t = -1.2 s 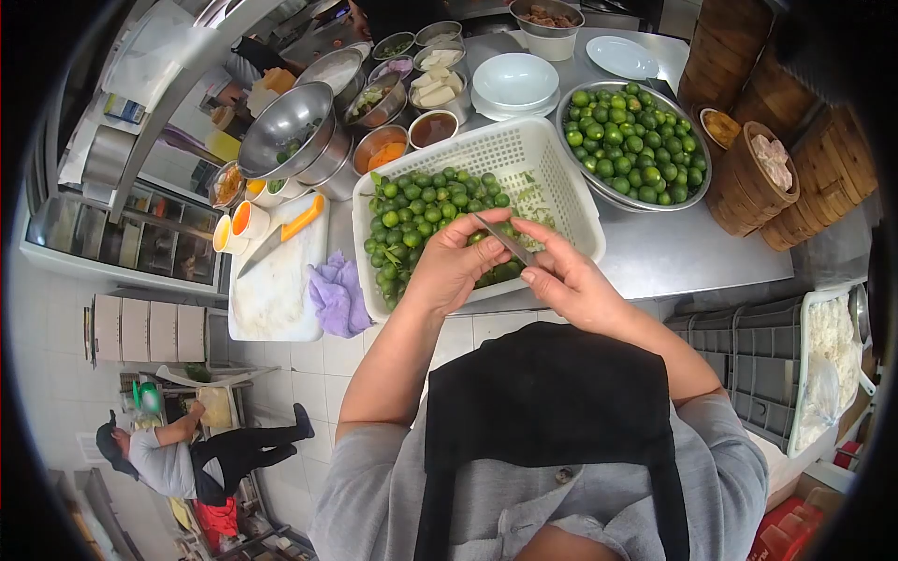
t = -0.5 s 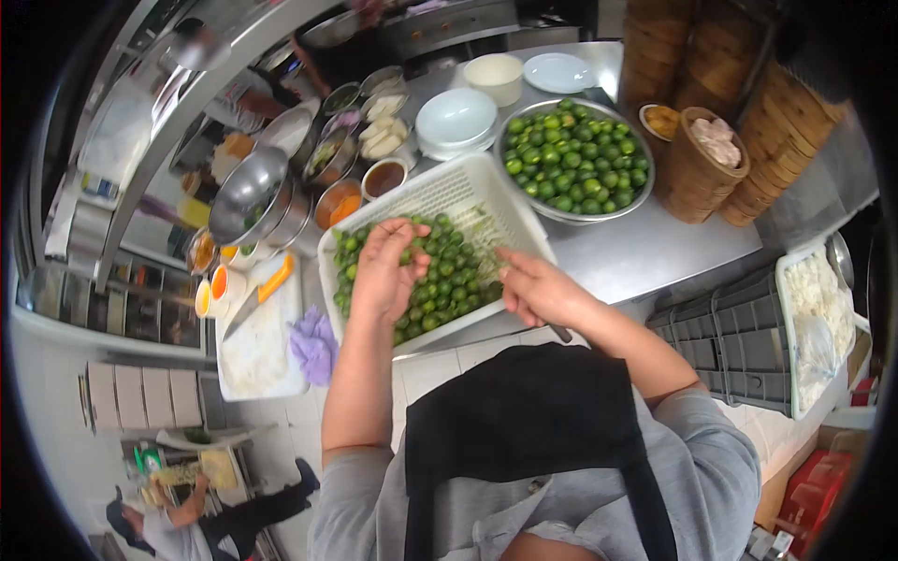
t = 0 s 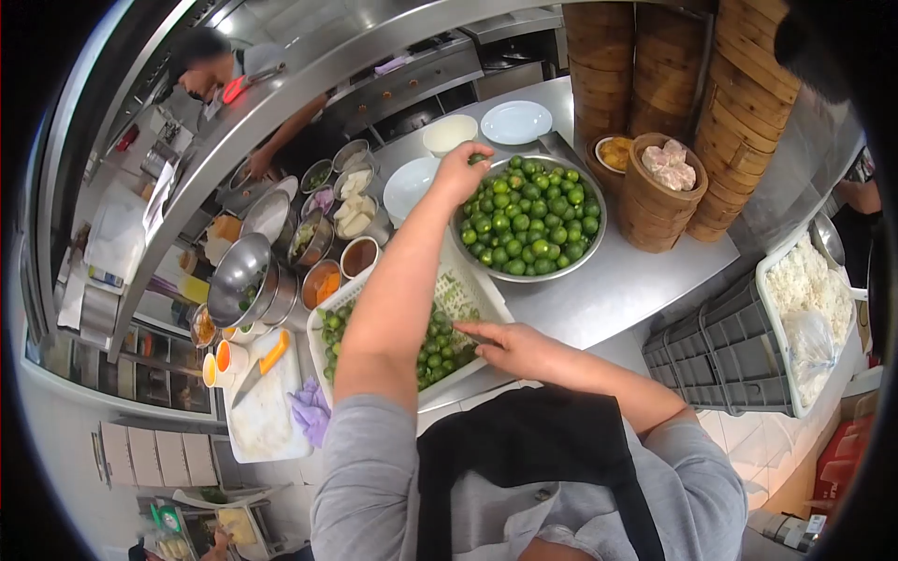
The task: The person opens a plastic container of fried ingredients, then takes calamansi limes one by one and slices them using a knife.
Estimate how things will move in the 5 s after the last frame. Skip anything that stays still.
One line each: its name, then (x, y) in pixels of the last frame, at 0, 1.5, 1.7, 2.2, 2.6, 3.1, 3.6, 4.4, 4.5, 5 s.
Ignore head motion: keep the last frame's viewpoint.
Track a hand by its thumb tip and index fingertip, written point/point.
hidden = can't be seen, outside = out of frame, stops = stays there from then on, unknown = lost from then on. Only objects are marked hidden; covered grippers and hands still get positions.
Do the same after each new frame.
small knife with dark handle: (484, 339) (483, 333) (482, 331) (465, 334) (427, 363) (424, 357) (420, 362) (436, 351) (426, 360) (438, 360)
green calamansi lime: hidden hidden hidden (410, 322) (409, 342) (404, 349) (403, 345) hidden hidden hidden
green calamansi lime: hidden hidden hidden (409, 342) hidden hidden hidden (399, 360) (411, 362) (428, 354)
left hand: (489, 161)/(488, 151) (491, 342)/(493, 332) (493, 337)/(493, 328) (396, 318)/(416, 315) (399, 348)/(403, 324) (395, 351)/(401, 327) (398, 351)/(400, 325) (382, 335)/(401, 325) (386, 335)/(409, 325) (415, 348)/(424, 331)
right hand: (482, 347)/(458, 318) (479, 335)/(475, 323) (479, 336)/(476, 322) (464, 340)/(451, 322) (434, 376)/(417, 332) (430, 370)/(412, 336) (425, 368)/(408, 339) (434, 359)/(429, 335) (430, 372)/(421, 343) (442, 371)/(425, 336)

